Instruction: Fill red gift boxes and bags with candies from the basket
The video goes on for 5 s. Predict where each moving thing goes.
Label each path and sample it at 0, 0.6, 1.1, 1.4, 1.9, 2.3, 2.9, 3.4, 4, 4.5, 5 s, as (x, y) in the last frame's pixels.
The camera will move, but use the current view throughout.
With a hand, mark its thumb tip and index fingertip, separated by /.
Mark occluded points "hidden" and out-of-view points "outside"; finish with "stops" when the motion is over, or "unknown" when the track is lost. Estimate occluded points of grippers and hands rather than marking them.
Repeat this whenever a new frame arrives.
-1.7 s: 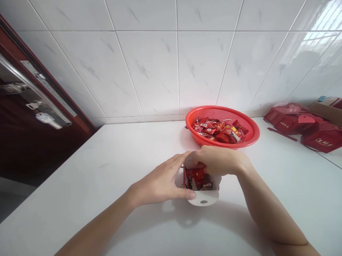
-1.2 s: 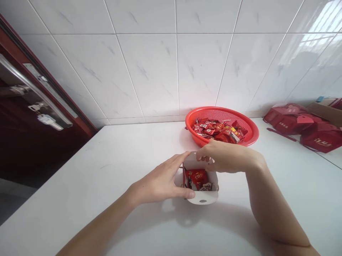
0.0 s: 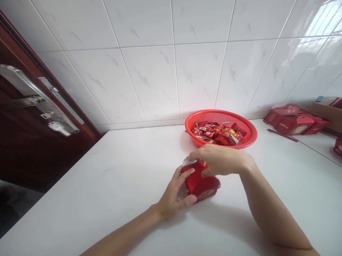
red gift box with rope handles: (201, 183) (187, 176) (187, 176) (188, 176) (187, 177) (188, 177) (187, 176) (182, 171) stops
left hand: (196, 198)/(197, 169) (181, 180)/(176, 159) (180, 181)/(182, 166) (183, 183)/(182, 167) (186, 186)/(182, 169) (183, 190)/(182, 170) (184, 187)/(181, 170) (180, 179)/(173, 163) (179, 177)/(171, 160) (181, 177)/(173, 160) (167, 164)/(166, 160)
right hand: (207, 171)/(193, 167) (195, 172)/(191, 167) (195, 169)/(194, 167) (196, 170)/(193, 168) (196, 170)/(191, 168) (197, 171)/(190, 169) (195, 173)/(189, 165) (187, 168)/(182, 152) (187, 170)/(182, 154) (187, 167)/(185, 152) (190, 165)/(190, 155)

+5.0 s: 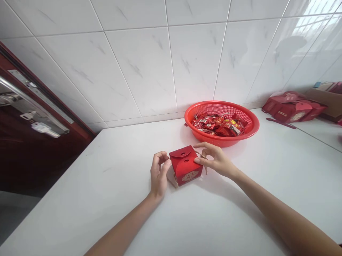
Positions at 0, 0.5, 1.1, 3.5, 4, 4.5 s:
red gift box with rope handles: (185, 166) (185, 164) (189, 164) (276, 126) (293, 133) hidden
left hand: (169, 159)/(168, 155) (166, 156)/(166, 155) (174, 156)/(181, 141) (184, 177)/(186, 179) stops
right hand: (194, 159)/(193, 148) (191, 157)/(190, 151) (201, 145)/(200, 136) (296, 111)/(299, 109) (310, 107)/(315, 107) unknown

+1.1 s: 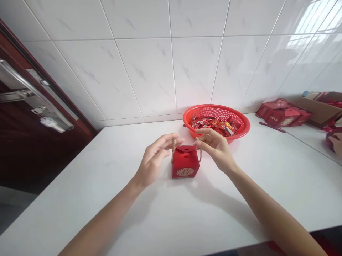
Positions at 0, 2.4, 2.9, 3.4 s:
red gift box with rope handles: (185, 162) (268, 130) (283, 137) hidden
left hand: (171, 150)/(178, 137) (179, 172)/(181, 174) stops
right hand: (195, 141)/(195, 134) (282, 116)/(283, 115) (294, 113)/(297, 114) unknown

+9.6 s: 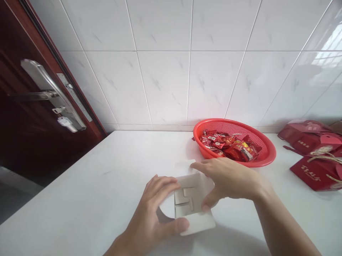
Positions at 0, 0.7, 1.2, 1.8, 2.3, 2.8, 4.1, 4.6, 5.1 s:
red gift box with white interior: (190, 203) (191, 203) (188, 192) (190, 196) (190, 196) (190, 197) (194, 202) (194, 213) (194, 213)
large red snack packet: hidden hidden hidden hidden hidden (241, 146) (220, 143) (176, 187) (161, 173)
right hand: (198, 209)/(194, 175) (205, 216)/(193, 177) (206, 219)/(193, 179) (239, 131)/(241, 127) (227, 140)/(224, 140) (238, 142)/(235, 140) (226, 134)/(221, 126) (170, 180)/(164, 163) (170, 180)/(167, 166)

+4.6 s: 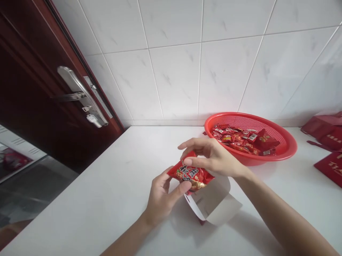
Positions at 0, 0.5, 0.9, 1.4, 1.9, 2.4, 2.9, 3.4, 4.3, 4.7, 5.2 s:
large red snack packet: (190, 174) (176, 162) (176, 162) (178, 163) (175, 161) (179, 162) (180, 165) (180, 174) (179, 160) (179, 155) (180, 156)
left hand: (189, 179)/(188, 174) (178, 171)/(178, 163) (175, 169)/(177, 166) (172, 165)/(178, 168) (169, 165)/(176, 163) (171, 166)/(179, 166) (170, 167)/(179, 165) (167, 165)/(170, 176) (167, 162)/(169, 160) (169, 165)/(171, 157) (175, 170)/(173, 160)
right hand: (185, 167)/(178, 153) (184, 167)/(181, 156) (184, 167)/(181, 157) (186, 163)/(184, 150) (187, 166)/(191, 163) (186, 162)/(199, 162) (187, 163)/(199, 164) (185, 161)/(201, 171) (187, 166)/(203, 172) (189, 160)/(196, 168) (190, 169)/(201, 169)

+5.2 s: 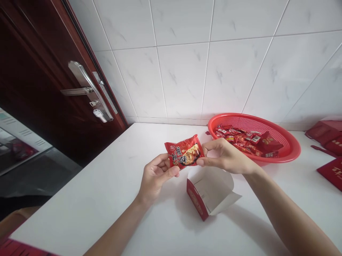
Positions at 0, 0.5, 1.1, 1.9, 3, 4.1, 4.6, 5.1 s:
large red snack packet: (184, 153) (178, 157) (179, 156) (180, 157) (180, 158) (181, 159) (177, 165) (175, 167)
small red candy with yellow label: hidden hidden (231, 141) (235, 129) (202, 152) (194, 154) (190, 160) (187, 163)
left hand: (180, 166)/(177, 157) (173, 160)/(176, 156) (176, 157)/(177, 158) (176, 158)/(178, 154) (177, 161)/(180, 152) (178, 164)/(181, 159) (174, 160)/(181, 162) (176, 163)/(179, 172)
right hand: (195, 165)/(204, 166) (212, 139)/(216, 148) (238, 145)/(227, 142) (237, 126)/(231, 125) (202, 160)/(196, 157) (193, 161)/(191, 159) (189, 169)/(185, 162) (186, 174)/(183, 165)

